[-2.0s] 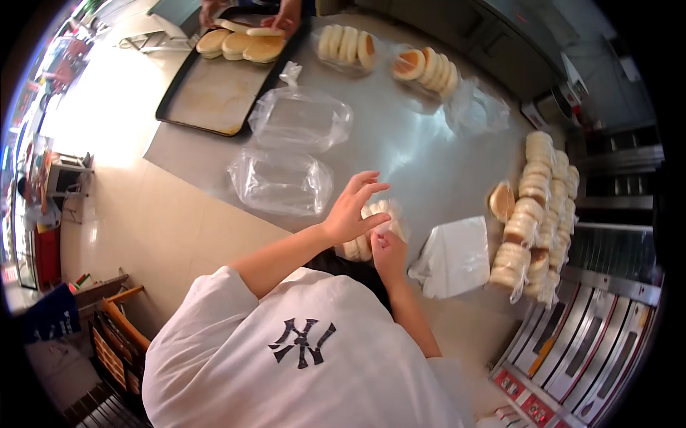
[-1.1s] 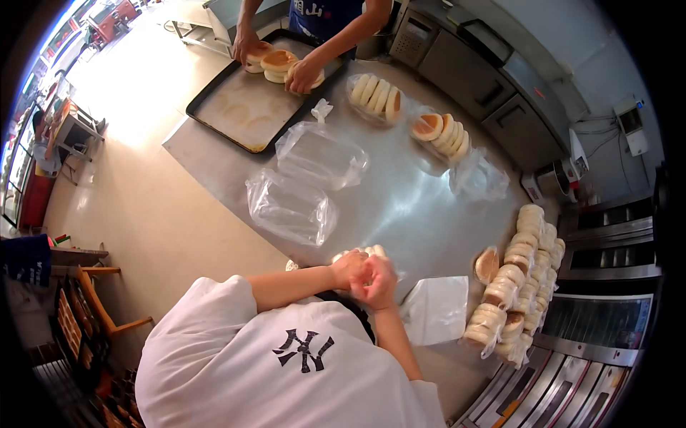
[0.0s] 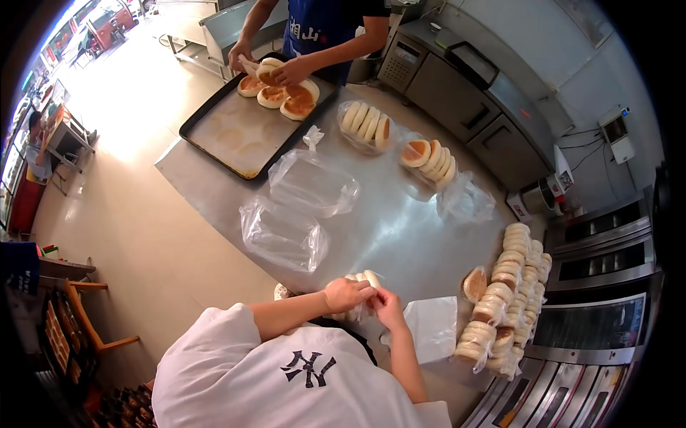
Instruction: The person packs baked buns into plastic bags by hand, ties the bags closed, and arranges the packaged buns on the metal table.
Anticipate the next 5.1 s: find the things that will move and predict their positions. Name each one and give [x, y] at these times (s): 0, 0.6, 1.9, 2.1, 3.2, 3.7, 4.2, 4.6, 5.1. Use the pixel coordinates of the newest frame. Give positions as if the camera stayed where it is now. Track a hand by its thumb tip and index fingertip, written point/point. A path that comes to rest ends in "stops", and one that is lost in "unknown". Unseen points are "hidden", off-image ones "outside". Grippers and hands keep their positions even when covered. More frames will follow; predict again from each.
clear plastic bag of buns: [358, 294] [354, 293] [469, 387] [471, 375] [468, 376] [483, 388] [478, 378] stops
left hand: [363, 299]/[365, 296] [350, 291]/[351, 300] [474, 381]/[470, 371] [476, 369]/[469, 364] [450, 382]/[459, 362] [478, 386]/[497, 387] [473, 380]/[484, 381] [387, 370]/[396, 360] [329, 178]/[329, 174]
right hand: [371, 295]/[368, 293] [372, 295]/[374, 297] [484, 389]/[479, 384] [486, 371]/[479, 369] [483, 375]/[485, 372] [485, 400]/[482, 388] [474, 402]/[472, 402] [513, 351]/[519, 348] [411, 255]/[411, 251]

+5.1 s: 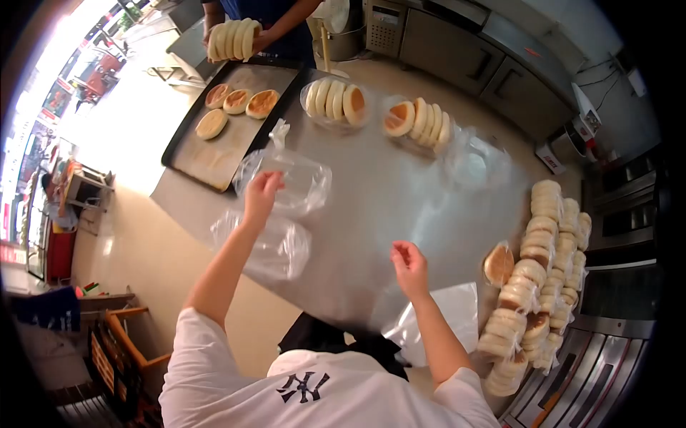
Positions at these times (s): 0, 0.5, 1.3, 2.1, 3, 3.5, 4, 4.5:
clear plastic bag of buns: [336, 103] [334, 102] [354, 126] [377, 302] [375, 313] [368, 296] stops
left hand: [278, 176]/[281, 170] [302, 98]/[295, 96] [326, 103]/[335, 106] [332, 304]/[338, 301] [343, 319]/[340, 316] [326, 273]/[330, 263] [340, 287]/[341, 287] [342, 301]/[351, 282]
right hand: [393, 247]/[395, 242] [359, 105]/[368, 98] [373, 133]/[372, 130] [420, 316]/[410, 314] [437, 314]/[434, 316] [351, 299]/[387, 288] [361, 290]/[397, 282] [374, 303]/[403, 288]

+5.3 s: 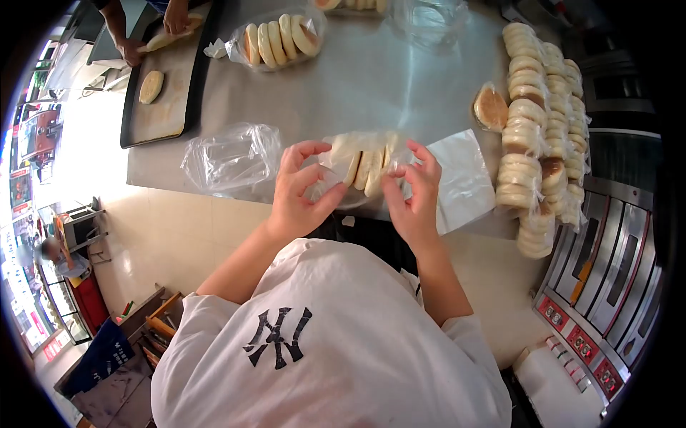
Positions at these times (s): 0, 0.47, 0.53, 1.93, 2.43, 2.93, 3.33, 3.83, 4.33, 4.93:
clear plastic bag of buns: [362, 164] [351, 162] [349, 159] [366, 168] [363, 159] [366, 161] [359, 174] [350, 185] [353, 177] [342, 197]
left hand: [340, 181]/[327, 181] [379, 183]/[389, 149] [390, 188]/[401, 164] [375, 153]/[384, 149] [335, 153]/[324, 152] [360, 157]/[374, 152] [365, 152]/[360, 148] [352, 171]/[347, 168] [347, 159]/[341, 156] [365, 172]/[357, 164]
right hand: [383, 181]/[389, 176] [393, 184]/[399, 182] [391, 183]/[396, 181] [378, 172]/[401, 133] [415, 151]/[420, 159] [419, 147]/[408, 153] [409, 125]/[401, 140] [363, 167]/[363, 155] [358, 174]/[359, 170] [358, 174]/[368, 171]

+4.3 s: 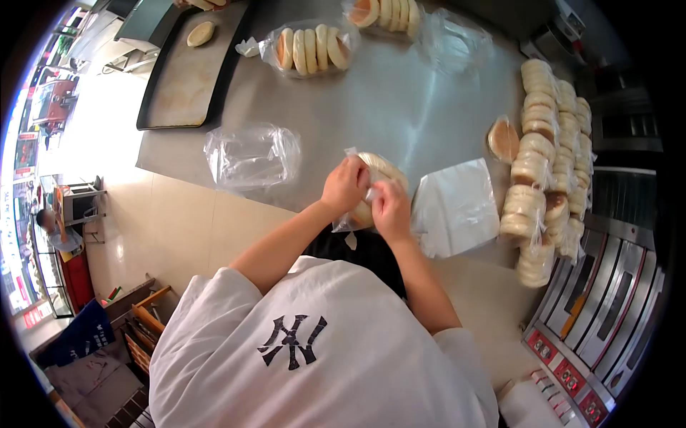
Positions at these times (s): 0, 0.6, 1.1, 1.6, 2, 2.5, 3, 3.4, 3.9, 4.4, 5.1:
clear plastic bag of buns: [372, 190] [360, 208] [356, 201] [368, 196] [365, 196] [369, 200] [372, 209] [370, 206] [371, 195] [377, 195] [510, 98]
left hand: [368, 172]/[362, 168] [383, 187]/[376, 178] [401, 187]/[390, 188] [381, 194]/[384, 188] [387, 194]/[384, 192] [383, 184]/[382, 184] [381, 193]/[381, 186] [377, 184]/[373, 180] [359, 192]/[361, 186] [377, 169]/[375, 172] [508, 84]/[488, 83]
right hand: [378, 188]/[379, 184] [377, 187]/[386, 186] [374, 183]/[377, 184] [383, 183]/[390, 177] [374, 185]/[386, 176] [405, 180]/[409, 174] [389, 175]/[386, 173] [386, 176]/[382, 177] [386, 181]/[389, 183] [402, 193]/[404, 191] [520, 95]/[531, 98]

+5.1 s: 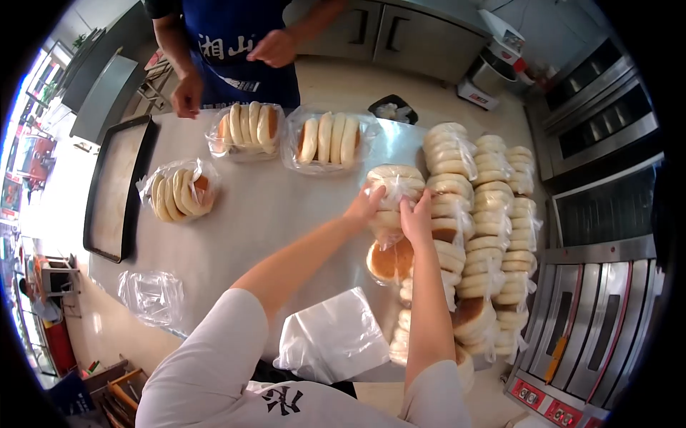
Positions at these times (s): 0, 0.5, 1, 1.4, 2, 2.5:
left hand: [382, 187]/[365, 186] [293, 218]/[290, 204] [272, 276]/[270, 260] [222, 334]/[218, 317] [193, 318]/[190, 302] [207, 118]/[203, 133]
right hand: [401, 197]/[426, 188] [378, 216]/[390, 199] [314, 292]/[317, 280] [237, 290]/[239, 272] [348, 267]/[364, 252] [268, 119]/[281, 119]

